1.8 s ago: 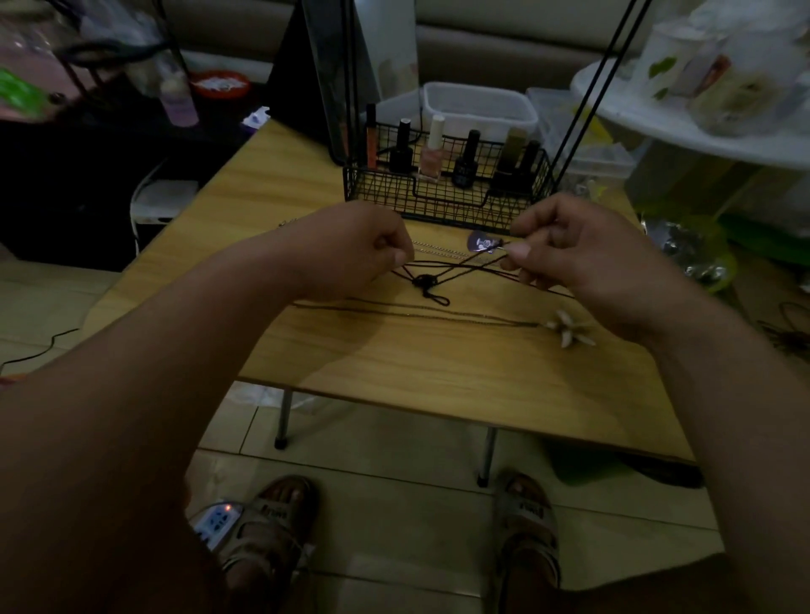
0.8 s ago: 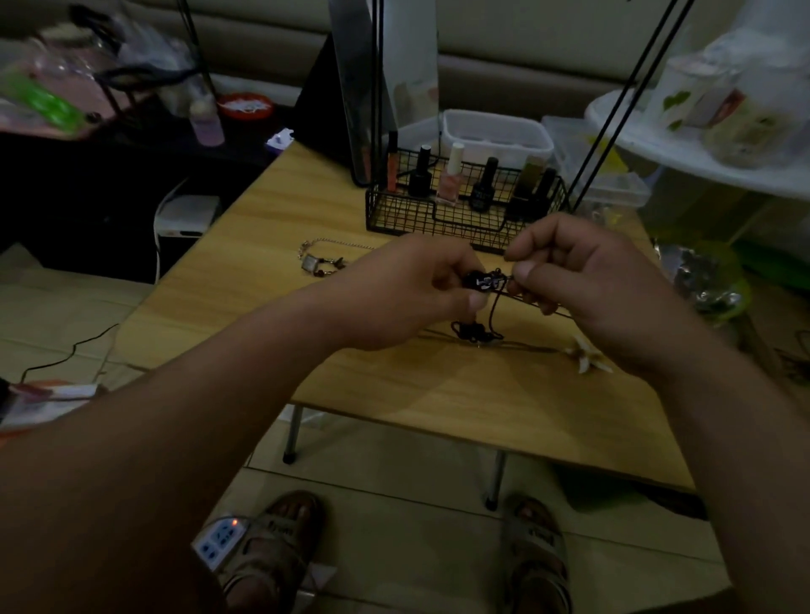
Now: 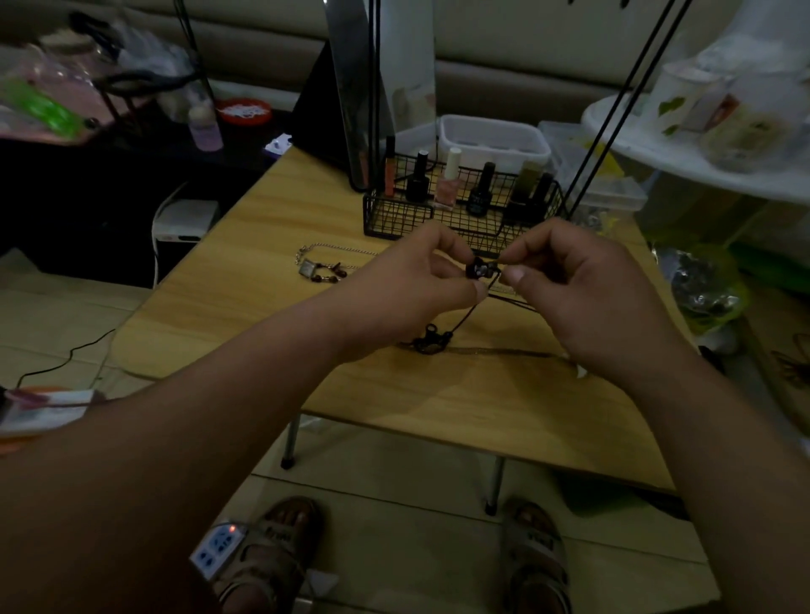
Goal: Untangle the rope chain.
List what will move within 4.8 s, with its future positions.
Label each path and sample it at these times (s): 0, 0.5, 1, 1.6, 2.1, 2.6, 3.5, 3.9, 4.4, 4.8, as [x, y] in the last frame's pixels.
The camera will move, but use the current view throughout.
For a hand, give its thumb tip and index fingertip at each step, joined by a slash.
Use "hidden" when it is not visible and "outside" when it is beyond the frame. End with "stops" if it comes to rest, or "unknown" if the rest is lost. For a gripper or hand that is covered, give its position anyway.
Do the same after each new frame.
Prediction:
black cord necklace with dark pendant: [461, 317] [446, 311] [483, 282] [481, 284] [481, 299] [482, 286] [467, 300] [469, 306] [468, 298] [470, 285]
left hand: [482, 288]/[469, 264] [473, 268]/[482, 286] [471, 277]/[476, 293] [476, 288]/[472, 298] [473, 293]/[459, 310] [464, 286]/[464, 309] [459, 267]/[464, 294] [470, 277]/[477, 296] [466, 278]/[468, 294] [443, 270]/[425, 290]
right hand: [508, 269]/[504, 259] [498, 272]/[499, 260] [510, 285]/[497, 252] [494, 278]/[473, 277] [495, 275]/[487, 285] [519, 268]/[519, 265] [505, 323]/[501, 308] [485, 311]/[478, 304] [514, 298]/[501, 318] [535, 263]/[536, 292]

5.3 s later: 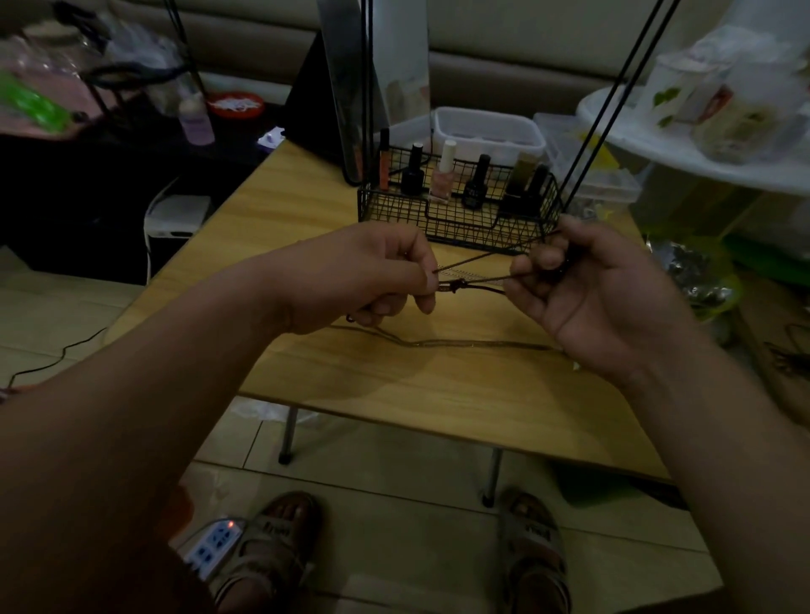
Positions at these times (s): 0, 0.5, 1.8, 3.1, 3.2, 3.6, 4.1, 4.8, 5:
black cord necklace with dark pendant: [461, 282] [458, 294] [467, 283] [483, 282] [484, 282] [479, 278] [456, 282] [482, 271] [477, 282]
left hand: [422, 290]/[430, 287] [423, 294]/[438, 294] [387, 215]/[393, 241] [400, 244]/[395, 266] [396, 245]/[378, 272] [372, 187]/[363, 217] [444, 291]/[459, 256] [468, 276]/[471, 274] [468, 275]/[470, 275]
right hand: [557, 221]/[564, 245] [559, 224]/[578, 240] [522, 275]/[523, 291] [520, 298]/[502, 312] [523, 298]/[505, 311] [515, 297]/[495, 306] [478, 280]/[464, 290] [488, 277]/[478, 276] [489, 284]/[479, 259]

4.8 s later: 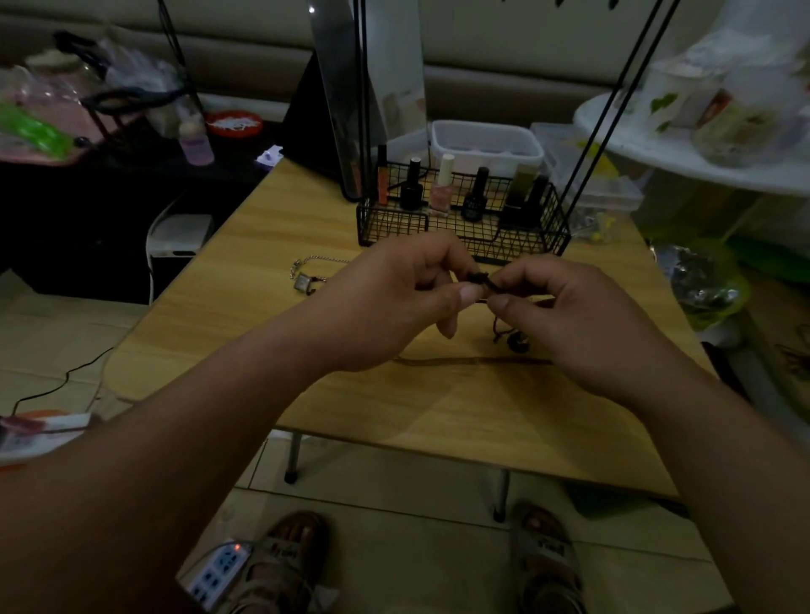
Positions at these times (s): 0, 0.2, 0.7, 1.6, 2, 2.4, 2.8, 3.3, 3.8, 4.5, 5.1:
black cord necklace with dark pendant: [485, 289] [480, 300] [480, 302] [473, 272] [472, 276] [478, 288] [480, 283] [483, 285] [471, 276] [485, 281] [487, 290]
left hand: [471, 295]/[474, 292] [471, 294]/[473, 294] [474, 282]/[464, 288] [450, 277]/[455, 277] [467, 290]/[463, 266] [463, 291]/[459, 290] [459, 284]/[460, 278] [457, 283]/[460, 290] [445, 272]/[455, 281] [456, 285]/[450, 286] [444, 285]/[441, 286]
right hand: [491, 294]/[481, 294] [493, 302]/[481, 276] [482, 283]/[479, 283] [487, 272]/[484, 276] [486, 274]/[481, 280] [487, 284]/[481, 292] [490, 278]/[484, 288] [502, 279]/[496, 254] [485, 271]/[480, 277] [495, 270]/[479, 285] [505, 262]/[501, 274]

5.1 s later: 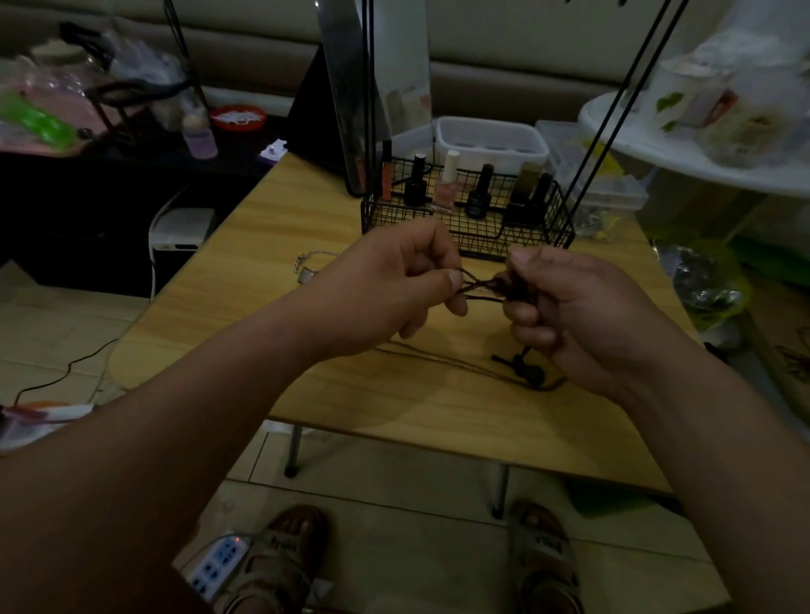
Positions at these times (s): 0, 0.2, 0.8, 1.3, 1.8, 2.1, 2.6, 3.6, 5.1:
black cord necklace with dark pendant: [491, 286] [490, 296] [486, 263] [516, 264] [511, 318] [496, 266] [484, 282] [503, 286] [492, 286]
left hand: [449, 281]/[445, 281] [454, 273]/[449, 274] [452, 269]/[445, 272] [434, 280]/[429, 278] [475, 285]/[491, 232] [423, 227]/[426, 257] [376, 191]/[377, 206] [452, 312]/[441, 317] [363, 213]/[358, 222]
right hand: [510, 258]/[505, 271] [491, 264]/[462, 280] [511, 249]/[493, 252] [562, 217]/[549, 244] [495, 251]/[464, 250] [525, 246]/[494, 258] [506, 283]/[490, 295] [551, 253]/[544, 246] [559, 262]/[553, 270]

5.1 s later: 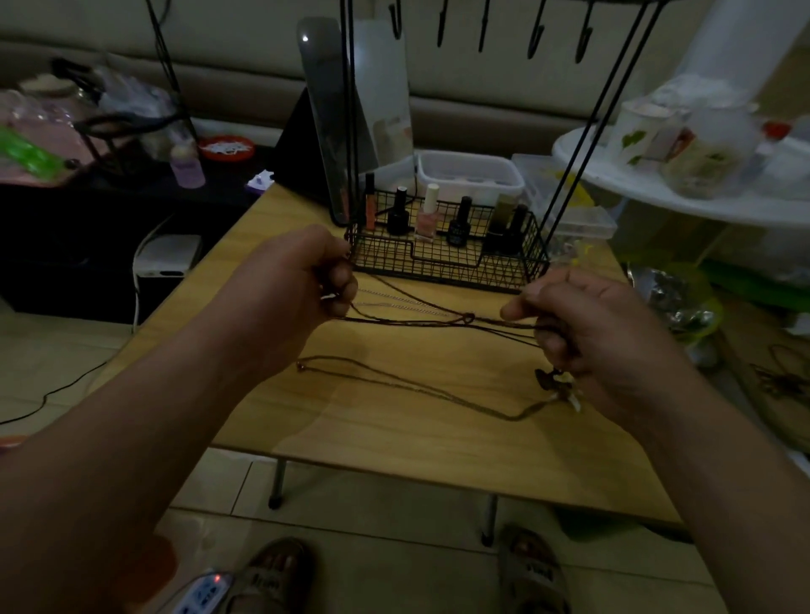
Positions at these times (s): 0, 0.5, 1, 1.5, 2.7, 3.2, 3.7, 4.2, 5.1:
black cord necklace with dark pendant: [468, 318] [457, 320] [452, 333] [449, 335] [449, 330] [453, 354] [449, 349] [470, 351] [458, 359]
left hand: [344, 248]/[338, 258] [360, 247]/[348, 273] [451, 317]/[438, 331] [442, 314]/[443, 322] [433, 306]/[427, 302] [449, 337]/[454, 324] [444, 318]/[443, 322] [449, 315]/[451, 319] [458, 325]/[452, 323]
right hand: [531, 293]/[526, 301] [487, 315]/[471, 312] [467, 297]/[463, 300] [467, 309]/[466, 311] [459, 316]/[461, 315] [456, 322]/[468, 326] [454, 324]/[460, 328] [488, 309]/[471, 319] [471, 335]/[473, 340]

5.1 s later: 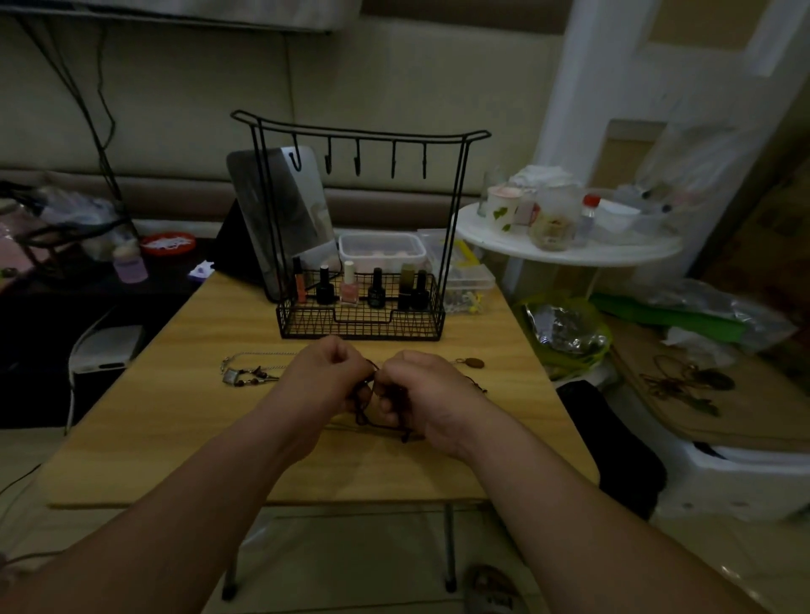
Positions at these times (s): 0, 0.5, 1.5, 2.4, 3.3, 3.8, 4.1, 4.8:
black cord necklace with dark pendant: [370, 395] [363, 407] [365, 380] [354, 370] [348, 369] [350, 364] [338, 377] [336, 382]
left hand: [369, 369]/[363, 368] [361, 366]/[369, 358] [348, 367]/[351, 364] [337, 351]/[351, 327] [335, 326]/[347, 315] [336, 328]/[357, 310] [324, 321]/[341, 314] [319, 328]/[331, 340]
right hand: [376, 375]/[378, 377] [372, 344]/[359, 369] [399, 322]/[376, 323] [411, 290]/[397, 259] [381, 360]/[373, 361] [378, 334]/[372, 352] [403, 305]/[398, 317] [405, 312]/[381, 293]

